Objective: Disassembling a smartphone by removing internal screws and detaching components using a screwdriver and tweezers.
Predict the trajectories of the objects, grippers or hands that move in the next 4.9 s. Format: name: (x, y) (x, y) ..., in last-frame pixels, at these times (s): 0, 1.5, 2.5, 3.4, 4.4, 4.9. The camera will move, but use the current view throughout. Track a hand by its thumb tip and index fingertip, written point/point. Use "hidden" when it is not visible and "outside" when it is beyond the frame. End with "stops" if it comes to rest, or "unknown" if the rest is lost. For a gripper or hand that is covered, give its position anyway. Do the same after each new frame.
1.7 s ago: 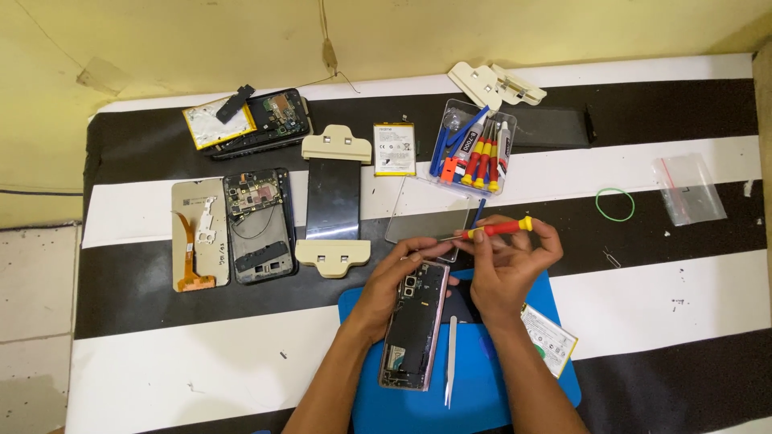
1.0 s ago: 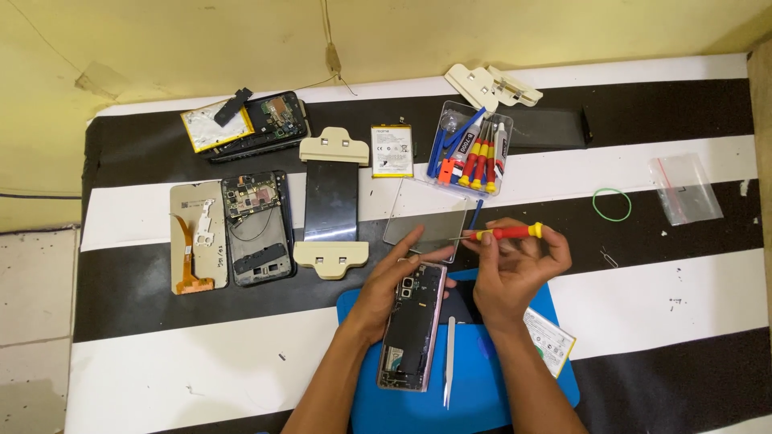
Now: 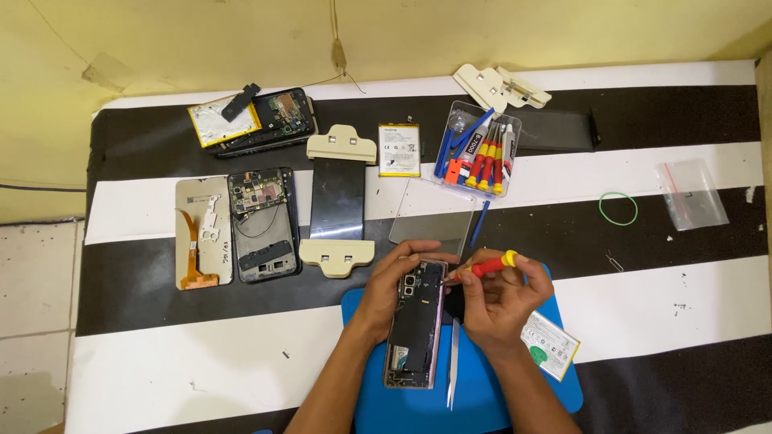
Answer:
red and yellow screwdriver: (482, 268) (481, 267) (482, 266) (495, 259) (459, 308) (459, 308)
silver metal tweezers: (454, 362) (454, 362) (454, 362) (454, 362) (455, 352) (492, 265)
left hand: (417, 257)/(440, 243) (433, 296)/(436, 240) (432, 295)/(433, 243) (408, 282)/(438, 239) (426, 282)/(444, 247) (428, 294)/(439, 239)
right hand: (466, 272)/(515, 257) (454, 285)/(511, 260) (476, 273)/(513, 252) (485, 263)/(538, 232) (443, 361)/(461, 361) (495, 270)/(489, 256)

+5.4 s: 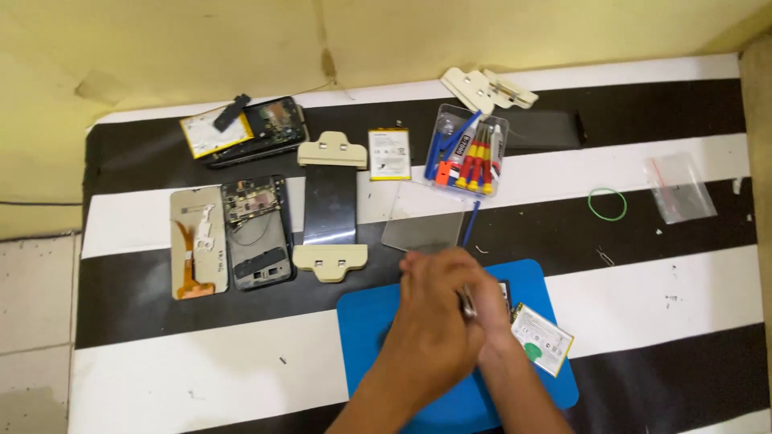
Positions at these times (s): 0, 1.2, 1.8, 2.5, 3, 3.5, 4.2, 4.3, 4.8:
opened pink-framed smartphone: hidden (402, 310) (404, 314) (404, 315) (404, 317) (404, 316) (413, 325) (413, 329) (418, 336)
silver metal tweezers: (467, 303) (477, 223) (483, 223) (475, 241) (486, 242) (476, 240) (430, 260) (431, 263) (428, 271)
left hand: (463, 327)/(478, 283) (398, 269)/(407, 226) (389, 268)/(416, 238) (391, 264)/(423, 239) (383, 260)/(426, 240) (379, 264)/(429, 232) (405, 268)/(427, 232) (409, 269)/(425, 233) (421, 274)/(423, 235)
right hand: (475, 246)/(460, 254) (472, 217)/(467, 237) (478, 216)/(472, 217) (458, 245)/(474, 228) (485, 222)/(483, 210) (470, 227)/(459, 224) (416, 272)/(414, 262) (417, 271)/(412, 267) (432, 282)/(430, 283)

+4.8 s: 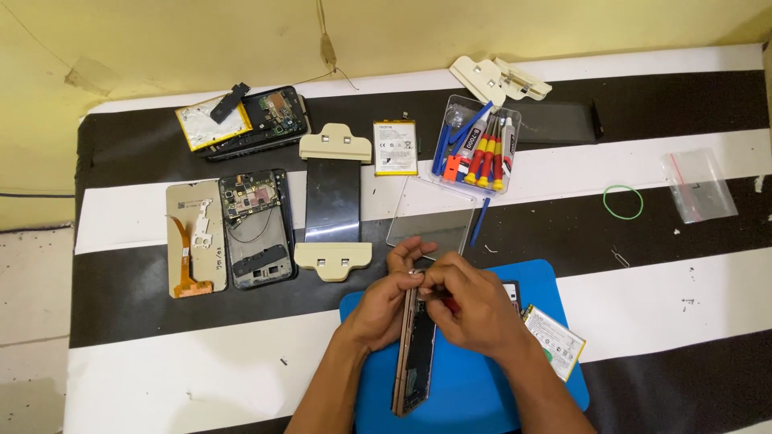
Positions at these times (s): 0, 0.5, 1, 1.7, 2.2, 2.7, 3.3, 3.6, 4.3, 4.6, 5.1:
opened pink-framed smartphone: (415, 344) (414, 344) (413, 348) (405, 347) (401, 342) (396, 338) stops
silver metal tweezers: (422, 281) (432, 298) (441, 314) (437, 314) (434, 314) (434, 319) (441, 321) (433, 321) (427, 316) stops
left hand: (418, 280)/(419, 238) (417, 277)/(425, 240) (415, 279)/(432, 247) (415, 276)/(436, 251) (411, 270)/(435, 249) (404, 266)/(429, 248) stops
right hand: (428, 289)/(426, 290) (424, 293)/(426, 291) (426, 300)/(425, 294) (428, 298)/(428, 284) (428, 298)/(420, 292) (418, 298)/(416, 297) (416, 295)/(413, 291) (418, 296)/(416, 297) (412, 303)/(416, 301) (416, 302)/(418, 292) (409, 299)/(416, 299)

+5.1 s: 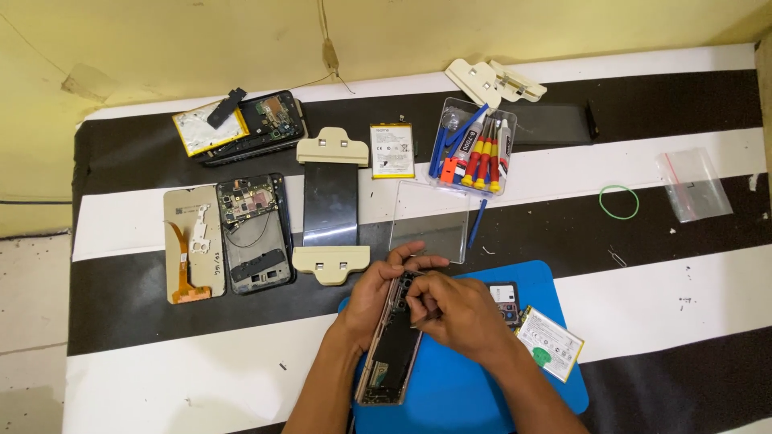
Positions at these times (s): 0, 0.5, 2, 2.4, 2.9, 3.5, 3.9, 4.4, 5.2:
opened pink-framed smartphone: (393, 339) (392, 338) (396, 339) (395, 339) (395, 336) (406, 341) (400, 335) (400, 328) (399, 312)
silver metal tweezers: (428, 318) (437, 317) (469, 255) (452, 277) (442, 275) (449, 267) (477, 244) (455, 263) (458, 275)
left hand: (400, 267)/(426, 249) (400, 267)/(425, 247) (396, 271)/(429, 248) (392, 271)/(434, 246) (383, 271)/(428, 241) (377, 265)/(435, 235) (368, 264)/(420, 226) (370, 269)/(408, 219) (353, 274)/(392, 216)
right hand: (408, 301)/(414, 301) (417, 300)/(420, 295) (462, 241)/(455, 233) (440, 261)/(431, 256) (436, 262)/(430, 263) (441, 253)/(438, 248) (471, 223)/(465, 218) (456, 253)/(447, 247) (410, 310)/(416, 298)

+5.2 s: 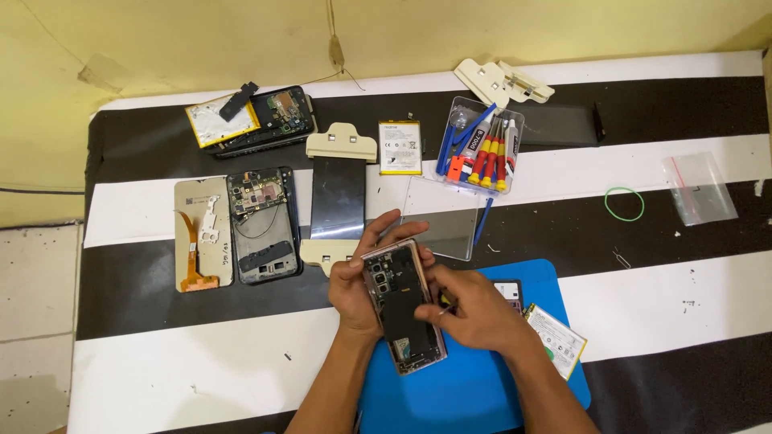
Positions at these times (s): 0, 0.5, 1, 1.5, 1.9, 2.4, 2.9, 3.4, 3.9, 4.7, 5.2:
opened pink-framed smartphone: (403, 306) (420, 282) (425, 270) (425, 272) (420, 268) (419, 266) (419, 269) (412, 268) (390, 270) (417, 277) (419, 278)
red and yellow screwdriver: (448, 301) (448, 301) (448, 301) (448, 301) (448, 301) (448, 301) (448, 301) (448, 301) (480, 281) (534, 246) (503, 265)
silver metal tweezers: (461, 271) (463, 279) (460, 267) (471, 275) (485, 274) (502, 272) (491, 265) (514, 246) (486, 285) (441, 349) (441, 349)
left hand: (358, 268)/(397, 212) (400, 266)/(409, 224) (433, 280)/(422, 230) (434, 286)/(426, 233) (429, 275)/(416, 225) (424, 279)/(413, 223) (441, 278)/(425, 229) (439, 268)/(424, 224) (413, 274)/(407, 224) (436, 290)/(425, 245) (429, 280)/(426, 241)
right hand: (414, 305)/(420, 293) (428, 275)/(430, 279) (438, 267)/(436, 241) (448, 291)/(449, 254) (433, 296)/(444, 249) (487, 255)/(474, 237) (463, 255)/(462, 241) (500, 241)/(496, 219) (438, 314)/(438, 304) (536, 236)/(570, 202) (501, 266)/(533, 247)

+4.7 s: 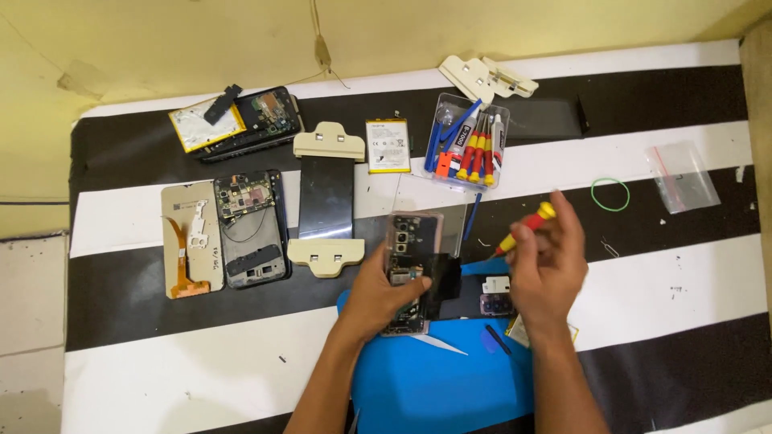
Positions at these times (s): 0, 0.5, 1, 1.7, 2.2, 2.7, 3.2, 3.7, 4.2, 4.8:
red and yellow screwdriver: (519, 235) (486, 256) (475, 254) (467, 264) (474, 261) (470, 262) (469, 264) (465, 267) (472, 287) (482, 271)
left hand: (429, 286)/(417, 242) (422, 277)/(418, 238) (421, 276)/(418, 239) (419, 275)/(414, 234) (422, 276)/(416, 233) (423, 275)/(417, 232) (420, 274)/(413, 230) (419, 277)/(410, 232) (423, 281)/(415, 237) (422, 269)/(412, 232)
right hand: (526, 229)/(557, 194) (492, 260)/(523, 240) (479, 259)/(515, 242) (467, 270)/(481, 258) (460, 268)/(495, 261) (458, 266)/(497, 258) (466, 262)/(492, 248) (453, 265)/(489, 249) (444, 273)/(474, 269) (458, 261)/(501, 232)

